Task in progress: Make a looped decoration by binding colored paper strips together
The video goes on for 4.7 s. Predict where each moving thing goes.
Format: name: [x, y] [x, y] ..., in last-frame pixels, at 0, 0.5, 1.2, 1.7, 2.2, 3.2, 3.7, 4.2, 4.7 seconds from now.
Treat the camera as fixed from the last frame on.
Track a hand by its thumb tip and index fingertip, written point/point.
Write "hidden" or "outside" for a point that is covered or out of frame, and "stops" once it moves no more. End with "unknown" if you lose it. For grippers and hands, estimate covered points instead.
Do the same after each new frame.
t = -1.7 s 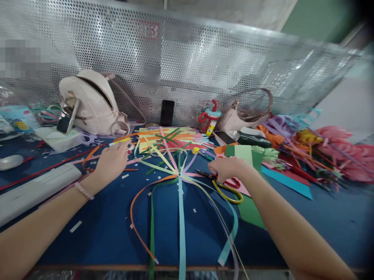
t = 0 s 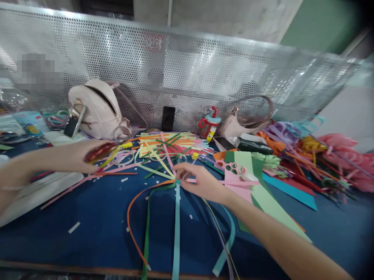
bundle of colored paper strips: [177, 180] [177, 180] [178, 176] [175, 176] [181, 192] [182, 196] stops
scissors with yellow and red handles: [106, 155] [88, 157] [54, 162] stops
right hand: [181, 180]/[171, 170] [197, 179]/[191, 180] [196, 181]/[190, 179] [190, 190]/[182, 187] [184, 187]/[190, 192] [187, 192]/[191, 198] [187, 195]/[191, 198] [190, 194]/[192, 198] [190, 193]/[192, 198]

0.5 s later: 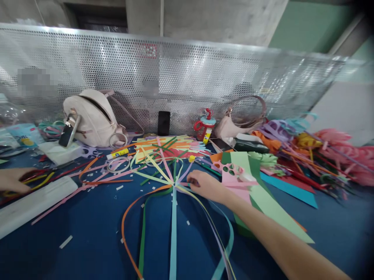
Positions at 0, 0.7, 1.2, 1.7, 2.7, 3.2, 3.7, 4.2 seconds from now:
bundle of colored paper strips: [174, 185] [175, 181] [171, 182] [177, 198] [178, 202] stops
scissors with yellow and red handles: [84, 167] [49, 174] stops
right hand: [193, 184]/[188, 185] [192, 186]/[185, 184] [185, 196]/[176, 193] [179, 193]/[185, 198] [182, 198]/[186, 204] stops

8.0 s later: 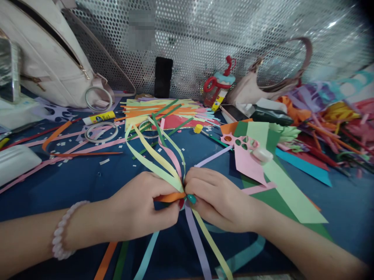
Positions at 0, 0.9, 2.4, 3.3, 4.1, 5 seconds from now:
bundle of colored paper strips: [184, 195] [185, 196] [191, 184] [185, 180] [184, 182] [185, 191]
left hand: [172, 200]/[159, 205] [174, 202]/[160, 207] [179, 196]/[163, 210] [181, 189]/[175, 206] [174, 191]/[165, 206] [175, 198]/[168, 207]
right hand: [197, 193]/[196, 207] [197, 193]/[194, 205] [201, 172]/[195, 165] [194, 176]/[189, 164] [204, 179]/[198, 184] [194, 191]/[194, 199]

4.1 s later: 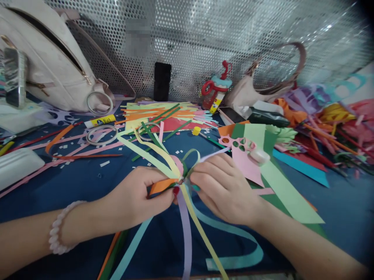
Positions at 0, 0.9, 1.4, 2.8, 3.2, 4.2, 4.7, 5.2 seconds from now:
bundle of colored paper strips: [181, 182] [181, 191] [181, 191] [179, 197] [179, 196] [180, 195] [179, 187] [176, 192]
left hand: [171, 190]/[162, 204] [171, 197]/[165, 206] [170, 198]/[161, 207] [165, 206]/[155, 208] [169, 202]/[160, 210] [166, 203]/[153, 207] [168, 195]/[157, 205] [165, 200]/[163, 210]
right hand: [199, 179]/[194, 184] [189, 191]/[190, 198] [190, 192]/[189, 199] [197, 193]/[185, 198] [195, 191]/[185, 197] [193, 195]/[186, 195] [211, 186]/[197, 189] [207, 199]/[178, 195]

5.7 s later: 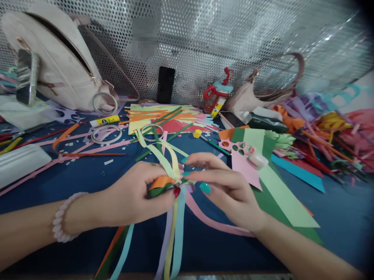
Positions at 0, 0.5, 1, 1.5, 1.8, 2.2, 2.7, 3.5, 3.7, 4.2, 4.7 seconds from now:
bundle of colored paper strips: [181, 183] [181, 206] [179, 207] [178, 206] [178, 207] [179, 208] [179, 208] [179, 215] [183, 216] [181, 214] [179, 216]
left hand: [168, 189]/[162, 199] [170, 208]/[157, 211] [170, 212]/[156, 214] [171, 212]/[158, 213] [170, 211]/[157, 214] [169, 213]/[156, 217] [168, 213]/[157, 216] [166, 221]/[157, 223] [169, 222]/[159, 222] [166, 222]/[154, 218] [164, 226]/[154, 220]
right hand: [203, 183]/[186, 181] [186, 202]/[185, 203] [186, 204]/[187, 208] [187, 202]/[185, 207] [186, 204]/[184, 208] [185, 208]/[184, 211] [185, 210]/[186, 211] [181, 208]/[186, 213] [183, 214]/[190, 207] [188, 207]/[185, 212] [185, 213]/[188, 218]

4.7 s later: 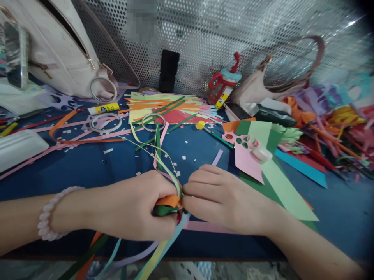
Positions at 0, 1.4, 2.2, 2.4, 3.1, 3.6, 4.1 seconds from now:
bundle of colored paper strips: [182, 207] [183, 200] [190, 187] [191, 184] [189, 193] [187, 186] [185, 192]
left hand: [165, 216]/[155, 210] [172, 211]/[157, 203] [189, 214]/[171, 204] [190, 189]/[174, 205] [182, 201]/[171, 208] [188, 195]/[175, 203] [179, 196]/[169, 206]
right hand: [189, 204]/[190, 208] [193, 193]/[191, 201] [203, 159]/[199, 165] [210, 184]/[192, 174] [210, 186]/[201, 182] [198, 167]/[194, 166] [200, 159]/[196, 160]

